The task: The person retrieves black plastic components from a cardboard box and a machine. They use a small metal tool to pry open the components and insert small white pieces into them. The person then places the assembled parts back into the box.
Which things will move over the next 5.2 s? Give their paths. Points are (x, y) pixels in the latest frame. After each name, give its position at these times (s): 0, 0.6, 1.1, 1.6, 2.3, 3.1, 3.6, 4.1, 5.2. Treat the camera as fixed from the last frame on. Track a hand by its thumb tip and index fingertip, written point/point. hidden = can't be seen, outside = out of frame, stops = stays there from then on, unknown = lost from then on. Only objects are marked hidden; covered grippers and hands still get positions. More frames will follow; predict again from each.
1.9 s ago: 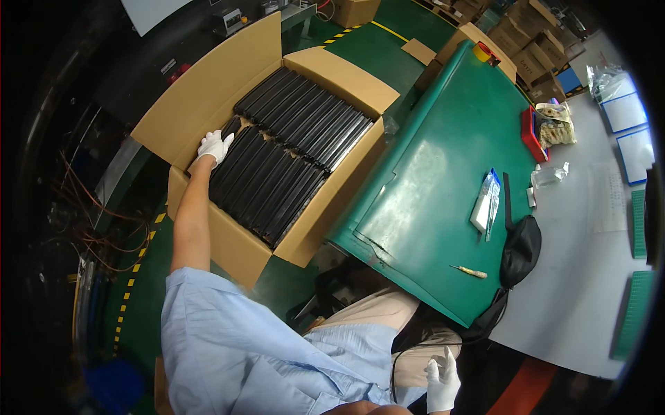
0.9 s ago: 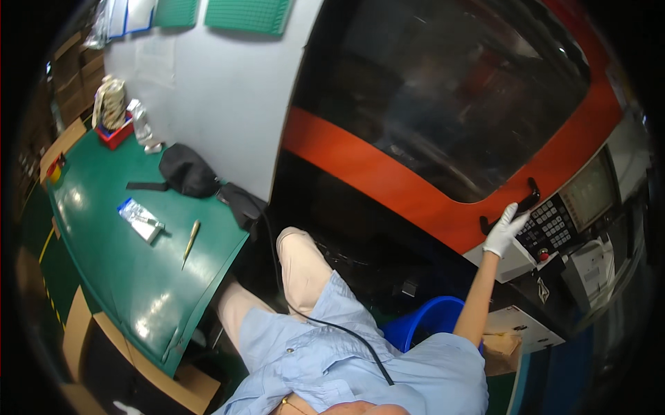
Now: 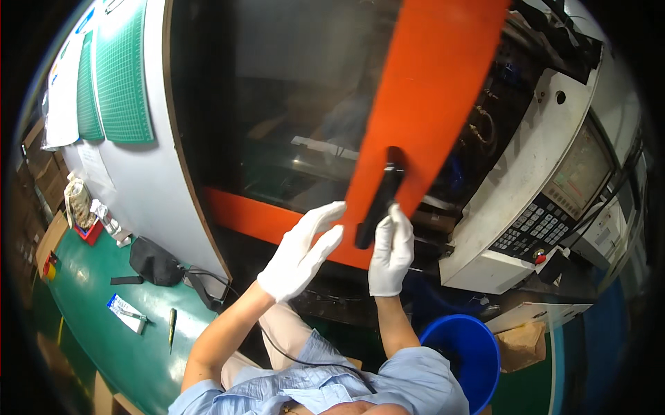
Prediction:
orange sliding machine door with window: (338, 130) (244, 93) (219, 85) (204, 92) (205, 96) (230, 157) (221, 83) (193, 88) (153, 157)
small black plastic sprue: hidden hidden hidden (375, 73) (390, 39) hidden hidden hidden hidden
left hand: (340, 233)/(339, 207) (270, 160)/(263, 176) (243, 168)/(238, 181) (235, 167)/(230, 181) (230, 169)/(226, 185) (233, 159)/(228, 177) (238, 168)/(234, 179) (237, 171)/(225, 184) (230, 175)/(225, 185)
right hand: (384, 222)/(396, 205) (396, 82)/(393, 87) (381, 71)/(379, 76) (380, 67)/(377, 70) (395, 34)/(396, 37) (479, 260)/(483, 255) (384, 60)/(387, 59) (369, 41)/(376, 42) (372, 39)/(376, 41)

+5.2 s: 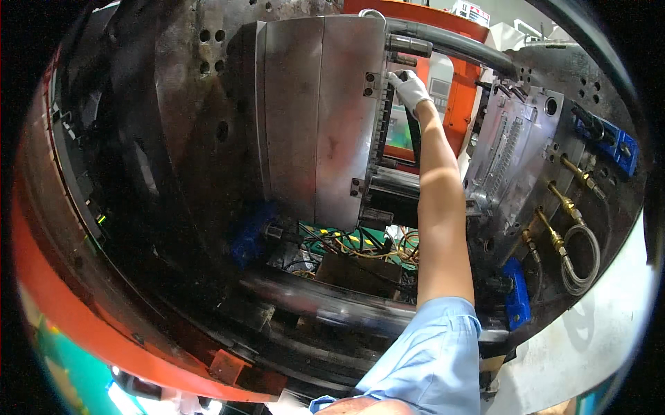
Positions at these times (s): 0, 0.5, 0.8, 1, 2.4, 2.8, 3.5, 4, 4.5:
orange sliding machine door with window: (83, 332) (126, 216) (230, 243) (348, 310) (321, 387) stops
long black plastic grille: (386, 122) (443, 151) (532, 358) hidden outside outside outside stops
long black plastic grille: (414, 135) (478, 166) (575, 386) hidden outside outside outside stops
flat black phone-like device: hidden hidden hidden hidden outside outside (201, 404) (203, 398) (197, 407)
left hand: (173, 363)/(172, 373) (186, 381)/(186, 380) outside outside outside outside outside stops
right hand: (387, 72)/(394, 75) (448, 85)/(452, 98) (626, 266)/(617, 232) unknown

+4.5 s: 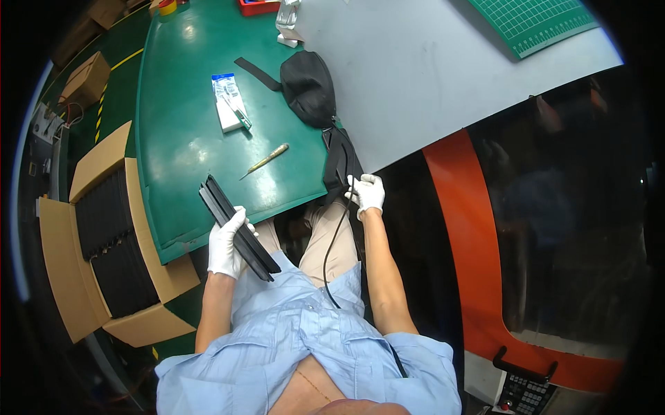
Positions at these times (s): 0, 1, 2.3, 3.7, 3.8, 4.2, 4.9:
long black plastic grille: (243, 225) (233, 224) (227, 220) (219, 217) (222, 218) (213, 225) (207, 190)
long black plastic grille: (234, 232) (225, 231) (220, 227) (213, 225) (215, 225) (208, 235) (202, 201)
flat black phone-like device: (344, 161) (350, 174) hidden hidden hidden hidden hidden
left hand: (241, 211)/(241, 208) (229, 208)/(229, 209) (221, 205)/(226, 204) (220, 208)/(223, 203) (223, 208)/(226, 203) (215, 218)/(213, 212) (219, 205)/(203, 199)
right hand: (350, 178)/(362, 176) (338, 200)/(366, 185) (354, 353)/(364, 338) (394, 315)/(401, 314) (378, 252)/(381, 250) (216, 246)/(220, 222) (272, 169)/(271, 162)

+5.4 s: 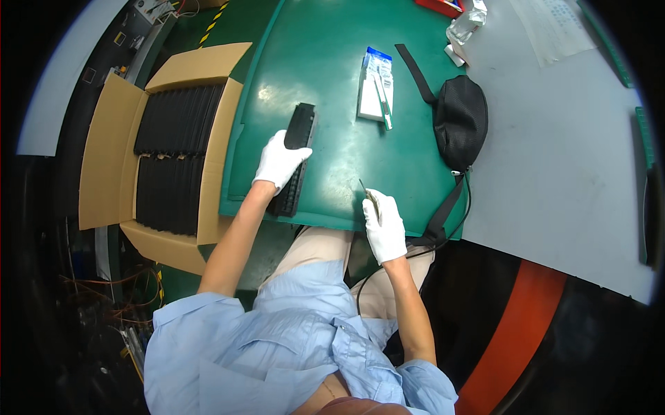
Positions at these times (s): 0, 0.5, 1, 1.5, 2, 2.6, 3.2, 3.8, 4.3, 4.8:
long black plastic grille: (295, 150) (313, 193) (342, 271) (351, 274) (360, 281) (333, 258) (321, 290) (330, 275) (330, 278) (326, 272)
long black plastic grille: (290, 176) (295, 155) stops
small yellow-handled screwdriver: (371, 200) (398, 224) (395, 256) (402, 290) (434, 256) (363, 262) (376, 285) (342, 300) (331, 308) (325, 324)
left hand: (308, 150)/(296, 139) (330, 217)/(314, 205) (359, 278)/(351, 269) (352, 286)/(361, 255) (359, 270)/(369, 288) (338, 235)/(344, 259) (337, 261)/(342, 288) (338, 249)/(348, 267) (338, 253)/(344, 272) (334, 246)/(339, 265)
right hand: (366, 203)/(370, 191) (378, 220)/(369, 217) (375, 255)/(364, 242) (365, 287)/(375, 275) (414, 249)/(412, 250) (361, 268)/(361, 260) (373, 278)/(369, 263) (342, 300)/(346, 294) (348, 314)/(339, 308) (340, 327)/(331, 323)

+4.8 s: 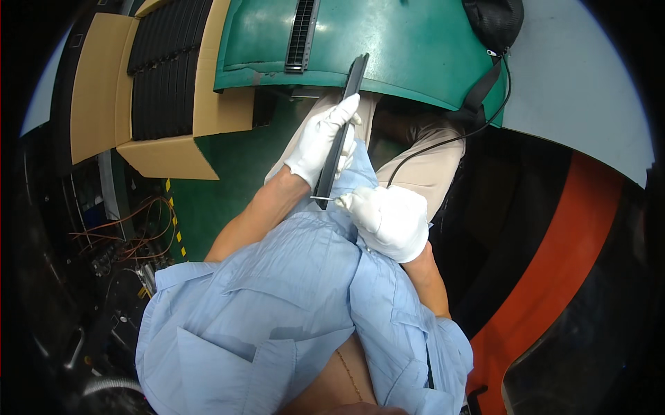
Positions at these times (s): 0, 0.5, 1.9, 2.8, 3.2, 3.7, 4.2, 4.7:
long black plastic grille: (341, 133) (337, 135) (350, 168) (343, 147) (354, 163) (357, 177) (405, 123) (332, 110)
small yellow-handled screwdriver: (338, 201) (338, 201) (399, 116) (375, 137) (369, 181) (387, 153) (446, 201) (359, 147)
left hand: (350, 97)/(358, 124) (321, 98)/(346, 131) (334, 146)/(345, 190) (319, 95)/(355, 153) (328, 110)/(350, 170) (325, 131)/(370, 177) (412, 57)/outside (348, 61)/(365, 73)
right hand: (358, 210)/(347, 200) (344, 203)/(352, 201) (404, 121)/(417, 125) (381, 143)/(382, 131) (387, 185)/(382, 176) (393, 163)/(395, 153) (403, 171)/(412, 162) (361, 153)/(365, 145)

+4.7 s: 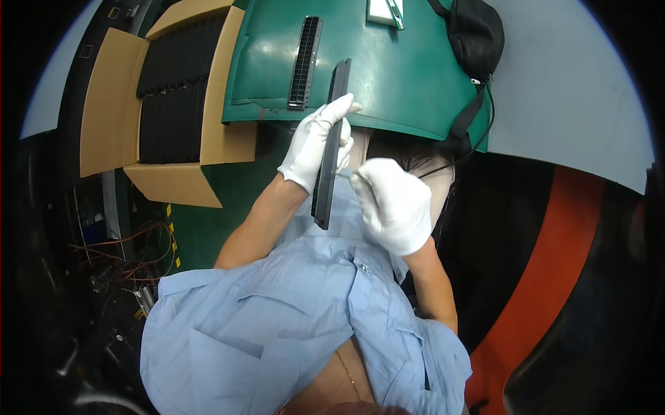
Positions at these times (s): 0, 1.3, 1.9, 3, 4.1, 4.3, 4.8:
long black plastic grille: (331, 145) (340, 193) (349, 191) (352, 187) (262, 60) (288, 59) (289, 57)
long black plastic grille: (304, 62) (304, 62) (304, 62) (304, 62) (331, 57) (367, 66) (332, 136)
small yellow-handled screwdriver: (355, 177) (355, 188) (396, 131) (364, 198) (334, 85) (340, 95) (357, 127)
left hand: (346, 101)/(360, 111) (329, 155)/(339, 200) (335, 168)/(351, 197) (326, 136)/(346, 196) (266, 40)/(269, 49) (293, 41)/(279, 42) (306, 78)/(352, 129)
right hand: (357, 183)/(360, 176) (366, 196)/(365, 188) (395, 133)/(400, 125) (380, 206)/(371, 195) (331, 87)/(343, 95) (362, 98)/(374, 111) (397, 130)/(398, 113)

